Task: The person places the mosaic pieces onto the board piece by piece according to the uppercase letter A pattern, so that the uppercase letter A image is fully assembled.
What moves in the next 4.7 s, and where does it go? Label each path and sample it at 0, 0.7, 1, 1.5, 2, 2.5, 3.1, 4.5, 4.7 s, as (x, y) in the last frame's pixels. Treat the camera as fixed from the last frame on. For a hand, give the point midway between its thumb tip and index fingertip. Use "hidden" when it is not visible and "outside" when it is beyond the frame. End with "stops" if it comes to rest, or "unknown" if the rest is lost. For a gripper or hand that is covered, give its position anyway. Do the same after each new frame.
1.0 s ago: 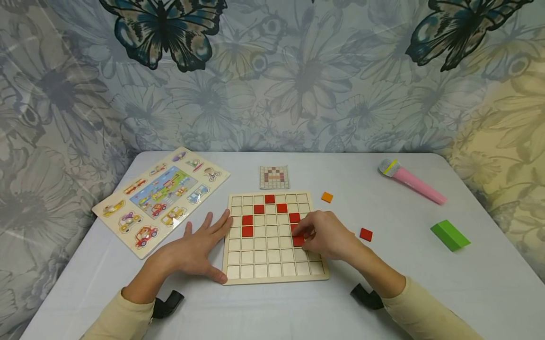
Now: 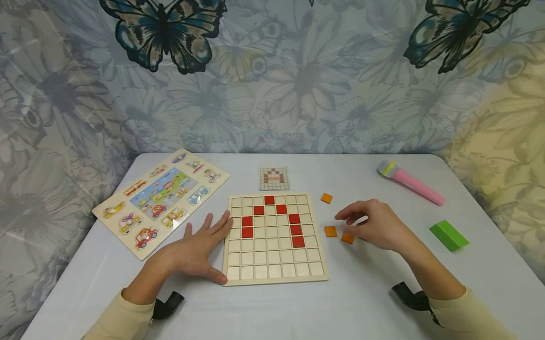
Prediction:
red square tile: hidden (365, 235) (366, 235) (366, 234) (365, 234) (364, 232) (353, 230) (301, 234) (294, 236)
right hand: (348, 227) (373, 236) (373, 237) (373, 239) (374, 237) (372, 235) (360, 232) (310, 236) (305, 239)

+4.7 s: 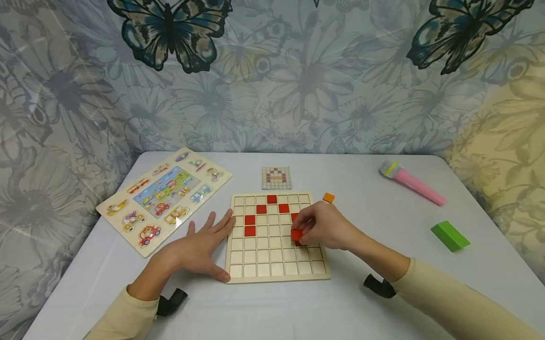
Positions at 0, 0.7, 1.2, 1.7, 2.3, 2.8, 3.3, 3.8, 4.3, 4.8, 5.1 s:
red square tile: (296, 234) (273, 238) (261, 241) (252, 241) stops
right hand: (307, 238) (282, 242) (267, 245) (259, 245) (257, 245) (256, 246) (266, 235) (295, 210) (324, 196) (335, 198) (335, 200)

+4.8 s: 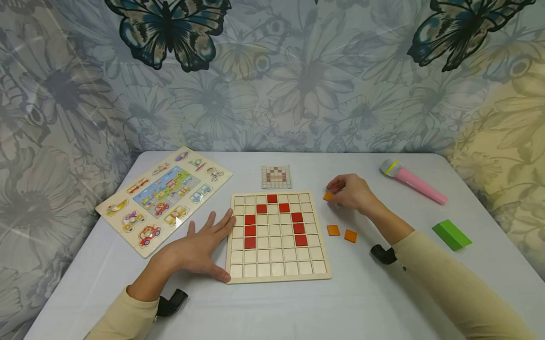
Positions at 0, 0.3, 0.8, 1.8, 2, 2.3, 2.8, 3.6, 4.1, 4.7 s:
orange square tile: (329, 196) (328, 197) (329, 197) (319, 196) (314, 197) (308, 199) (295, 207) (282, 217) (273, 222) (267, 227)
right hand: (336, 197) (336, 199) (336, 199) (326, 197) (322, 198) (316, 201) (304, 208) (289, 220) (280, 226) (274, 230)

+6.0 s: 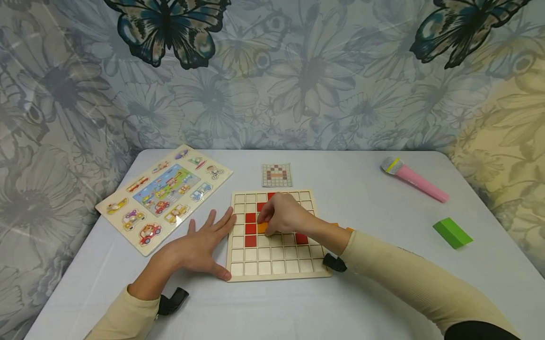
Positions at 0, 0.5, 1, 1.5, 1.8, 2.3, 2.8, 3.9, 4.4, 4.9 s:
orange square tile: (333, 229) (333, 229) (333, 229) (333, 229) (333, 229) (334, 229) (334, 229) (332, 224) (322, 221) (310, 222)
right hand: (270, 232) (273, 229) (295, 219) (328, 219) (340, 223) (341, 229) (341, 231) (338, 227) (329, 224) (316, 224)

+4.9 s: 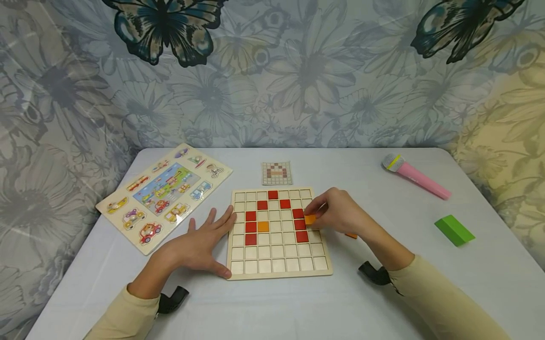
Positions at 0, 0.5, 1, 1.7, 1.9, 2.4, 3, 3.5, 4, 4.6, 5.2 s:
orange square tile: (310, 220) (299, 223) (291, 224) (281, 226) (279, 226) stops
right hand: (316, 222) (308, 227) (298, 227) (288, 230) (287, 230) (284, 229) (284, 228) (283, 229) (298, 222) (339, 224) (360, 234)

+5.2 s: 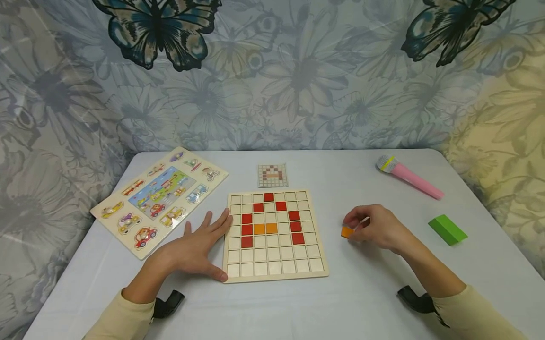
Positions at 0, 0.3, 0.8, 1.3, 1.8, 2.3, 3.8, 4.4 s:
orange square tile: (347, 232) (347, 233) (346, 233) (346, 231) (342, 228) (328, 224) (289, 226) hidden
right hand: (355, 234) (356, 236) (355, 237) (354, 235) (348, 232) (335, 227) (299, 228) unknown

